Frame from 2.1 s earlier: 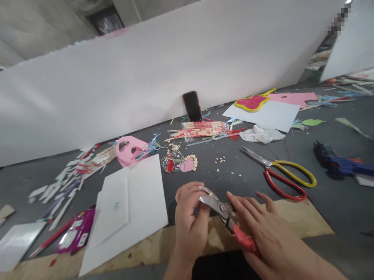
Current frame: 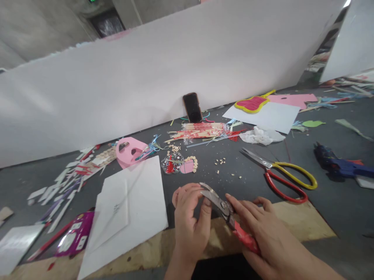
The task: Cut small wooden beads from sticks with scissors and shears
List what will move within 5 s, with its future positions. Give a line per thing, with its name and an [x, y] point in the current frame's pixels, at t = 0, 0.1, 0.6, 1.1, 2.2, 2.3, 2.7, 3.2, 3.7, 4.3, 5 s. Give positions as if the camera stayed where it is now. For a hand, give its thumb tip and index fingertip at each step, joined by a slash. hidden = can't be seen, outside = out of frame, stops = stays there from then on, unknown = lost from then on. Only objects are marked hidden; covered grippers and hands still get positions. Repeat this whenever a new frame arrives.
red-handled pruning shears: [227, 212] [226, 212] [224, 216] [227, 214] [242, 186] [240, 184] [230, 199] [208, 219] [206, 219] [203, 224] [206, 223]
short wooden stick piece: hidden hidden hidden hidden [215, 192] [223, 197] [201, 187] [179, 190] [176, 200] [177, 203] [180, 201]
left hand: [206, 197]/[211, 198] [204, 198]/[210, 197] [203, 198]/[212, 203] [205, 196]/[212, 207] [214, 191]/[219, 196] [222, 195]/[228, 204] [200, 189]/[204, 191] [181, 200]/[186, 203] [174, 205]/[179, 206] [170, 205]/[176, 206] [177, 202]/[182, 207]
right hand: [251, 239]/[226, 199] [251, 241]/[227, 199] [250, 242]/[225, 201] [246, 238]/[224, 202] [251, 207]/[243, 190] [250, 204]/[242, 189] [243, 218]/[233, 203] [227, 239]/[212, 221] [224, 241]/[214, 240] [220, 243]/[210, 242] [221, 240]/[211, 210]

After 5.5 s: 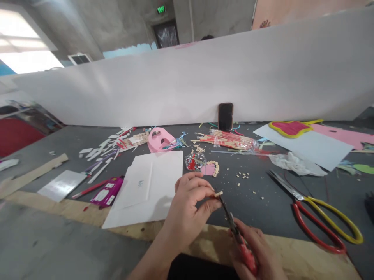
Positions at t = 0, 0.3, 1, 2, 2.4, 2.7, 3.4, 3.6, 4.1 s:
red-handled pruning shears: [233, 226] [238, 225] [250, 229] stops
short wooden stick piece: [219, 194] [223, 193] [235, 197] [235, 199] [238, 196] [238, 200] [237, 197] [239, 196] [235, 200]
left hand: [217, 197]/[217, 201] [218, 197]/[218, 196] [227, 195]/[232, 199] [231, 197]/[234, 206] [233, 199]/[235, 199] [229, 199]/[236, 203] [231, 198]/[236, 205] [232, 200]/[235, 200] [230, 200]/[236, 205]
right hand: [239, 246]/[230, 221] [243, 251]/[234, 220] [267, 256]/[251, 223] [262, 257]/[247, 222] [266, 260]/[251, 218] [262, 257]/[253, 214] [262, 259]/[249, 220] [263, 258]/[252, 216] [260, 259]/[251, 214]

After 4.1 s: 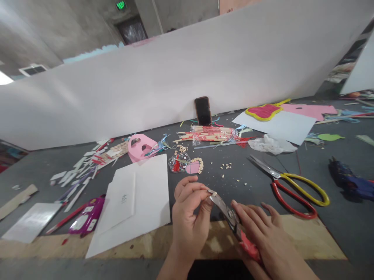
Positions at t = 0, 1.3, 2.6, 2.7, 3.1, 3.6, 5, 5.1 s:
short wooden stick piece: [213, 194] [214, 195] [217, 194] [217, 195] [220, 198] stops
left hand: [208, 196]/[214, 199] [211, 195]/[215, 205] [208, 199]/[215, 198] [208, 199]/[216, 199] [210, 201]/[219, 202] [209, 201]/[222, 200] [219, 199]/[224, 210] [218, 198]/[223, 208]
right hand: [245, 244]/[231, 204] [249, 245]/[230, 206] [251, 238]/[248, 240] [251, 239]/[249, 242] [257, 243]/[253, 245] [248, 238]/[238, 205] [250, 240]/[234, 206] [251, 240]/[234, 206]

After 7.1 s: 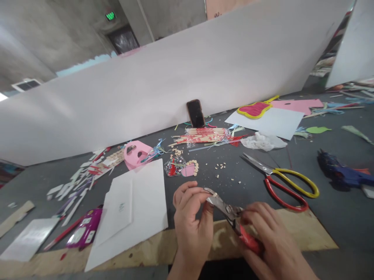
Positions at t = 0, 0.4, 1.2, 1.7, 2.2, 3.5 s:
right hand: [246, 236]/[239, 225] [243, 234]/[232, 203] [247, 235]/[230, 200] [242, 231]/[232, 207] [244, 237]/[230, 202] [246, 237]/[229, 204]

